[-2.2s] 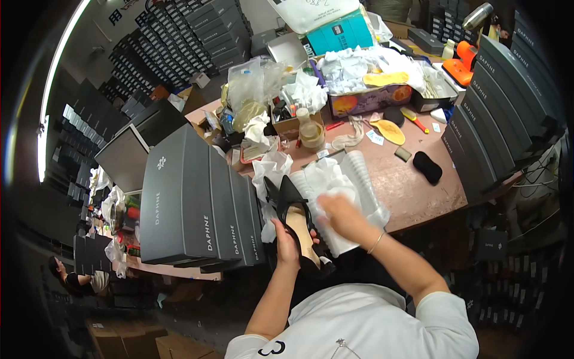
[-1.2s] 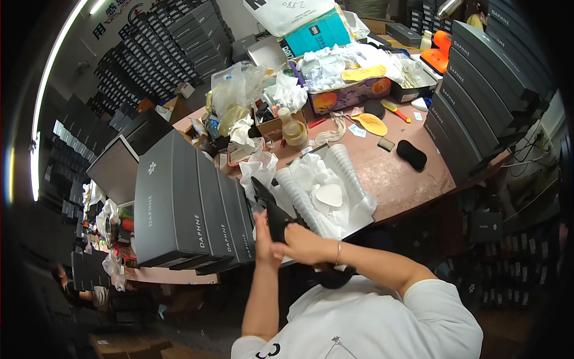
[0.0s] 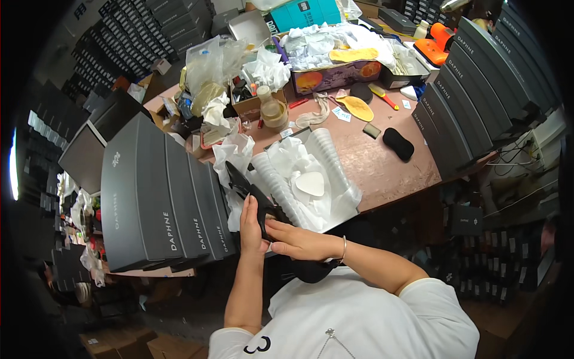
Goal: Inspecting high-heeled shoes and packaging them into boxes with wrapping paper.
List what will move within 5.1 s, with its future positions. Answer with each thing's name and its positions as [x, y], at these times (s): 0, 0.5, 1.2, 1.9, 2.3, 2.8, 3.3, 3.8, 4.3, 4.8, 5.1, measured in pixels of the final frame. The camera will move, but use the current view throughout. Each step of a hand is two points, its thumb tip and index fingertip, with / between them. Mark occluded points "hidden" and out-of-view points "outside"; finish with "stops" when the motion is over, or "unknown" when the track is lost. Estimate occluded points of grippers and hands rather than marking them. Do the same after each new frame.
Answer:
black pointed high-heeled shoe: [283, 232] [275, 256] [289, 250] [284, 234] [293, 241] [279, 234] [284, 244] [286, 222] [289, 227] [270, 221] [268, 224]
white toe-shaping insert: [310, 184] [310, 184] [310, 184] [307, 214] [287, 223] [272, 218] [277, 227] [282, 206] [287, 210] hidden hidden
crumpled white tissue wad: [300, 170] [300, 170] [300, 170] [300, 170] [300, 170] [300, 176] [297, 180] [283, 220] hidden hidden hidden
left hand: [251, 197]/[262, 194] [243, 220]/[271, 212] [254, 225]/[279, 220] [259, 226]/[289, 217] [275, 230]/[294, 224] [268, 223]/[291, 222] [266, 233]/[291, 233] [268, 217]/[290, 211] [279, 219]/[307, 222] [264, 204]/[290, 206] [272, 205]/[288, 206]
right hand: [273, 246]/[268, 238] [305, 218]/[300, 200] [269, 265]/[277, 248] [317, 212]/[314, 204] [294, 237]/[291, 228] [312, 190]/[302, 178] [292, 220]/[271, 198] [294, 223]/[289, 210] [304, 216]/[303, 172] [316, 258]/[310, 239] [305, 265]/[300, 248]

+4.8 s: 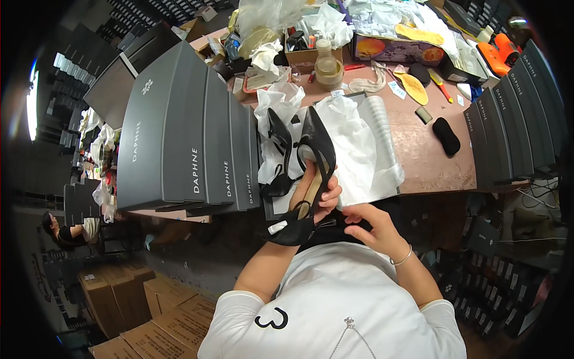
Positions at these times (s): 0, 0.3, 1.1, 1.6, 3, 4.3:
black pointed high-heeled shoe: [309, 180] [307, 182] [330, 177] [349, 171] [350, 185] [411, 146]
black pointed high-heeled shoe: [280, 153] [280, 153] [280, 153] [298, 177] [312, 191] [349, 196]
white toe-shaping insert: hidden hidden [335, 154] [352, 150] hidden hidden
left hand: [305, 160]/[334, 169] [312, 163]/[331, 168] [321, 180]/[322, 174] [293, 175]/[303, 160] [300, 171]/[334, 173] [342, 155]/[369, 184]
right hand: [346, 231]/[345, 209] [334, 235]/[333, 216] [343, 195]/[336, 184] [356, 175]/[347, 163] [364, 172]/[341, 178] [383, 145]/[369, 135]

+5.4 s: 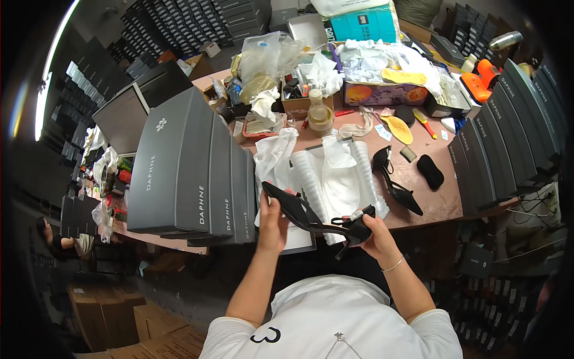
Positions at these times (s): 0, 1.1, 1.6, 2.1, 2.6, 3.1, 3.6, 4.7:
black pointed high-heeled shoe: [395, 184] [395, 184] [395, 184] [395, 184] [395, 184] [395, 184] [395, 184] [415, 174]
black pointed high-heeled shoe: [316, 220] [394, 208] [349, 237] [377, 244] [386, 241] [394, 238] [401, 235] [363, 214]
translucent white shoe bag: [274, 162] [315, 138] [306, 191] [373, 203] [388, 214] [347, 208] [403, 232] [355, 217]
left hand: [270, 196]/[272, 182] [317, 165]/[308, 167] [274, 207]/[270, 193] [337, 256]/[365, 244] [347, 270]/[371, 269] [310, 216]/[316, 199] [362, 265]/[366, 240] [341, 215]/[342, 202]
right hand: [364, 219]/[357, 216] [424, 274]/[390, 229] [386, 258]/[349, 236] [386, 255]/[366, 234] [344, 231]/[346, 210] [346, 234]/[341, 206] [384, 247]/[381, 230] [406, 211]/[413, 202]

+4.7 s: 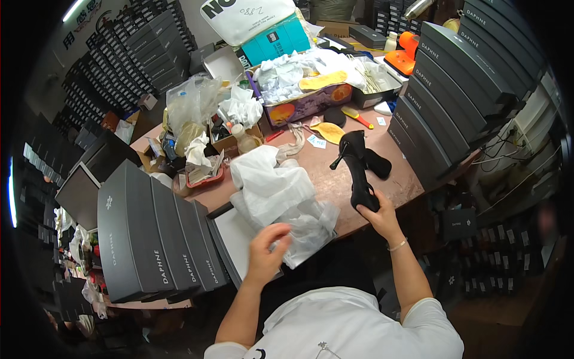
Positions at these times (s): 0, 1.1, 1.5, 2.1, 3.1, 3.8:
black pointed high-heeled shoe: [357, 172] [315, 242] [335, 224] [337, 218] [348, 188] [348, 188]
black pointed high-heeled shoe: [309, 232] [309, 232] [309, 232] [309, 232] [288, 216] [288, 224]
translucent white shoe bag: [309, 232] [309, 232] [309, 232] [309, 232] [286, 217] [288, 223]
translucent white shoe bag: [269, 184] [264, 181] [292, 185] [323, 205] [346, 185] [346, 185]
white ribbed foam wrapping sheet: [294, 242] [294, 242] [294, 242] [294, 242] [280, 217] [280, 215]
left hand: [289, 239]/[286, 227] [258, 207]/[258, 195] [260, 204]/[261, 197] [357, 268]/[369, 253] [286, 250]/[286, 250] [291, 249]/[287, 242]
right hand: [357, 212]/[362, 200] [363, 248]/[328, 240] [374, 222]/[354, 219] [371, 237]/[353, 224] [300, 237]/[302, 228] [304, 246]/[301, 239]

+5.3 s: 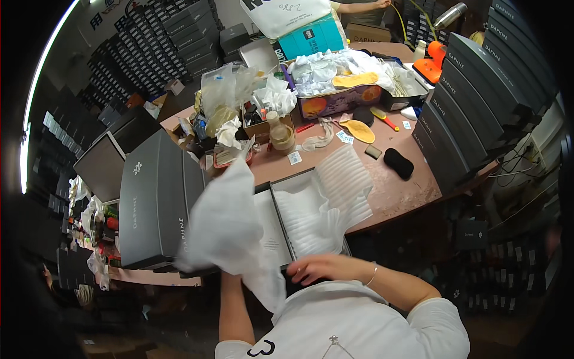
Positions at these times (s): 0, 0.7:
black pointed high-heeled shoe: [224, 224] [307, 212]
translucent white shoe bag: [229, 229] [305, 210]
left hand: [264, 241]/[257, 218] [284, 242]/[280, 232]
right hand: [310, 268]/[294, 265] [330, 249]/[332, 238]

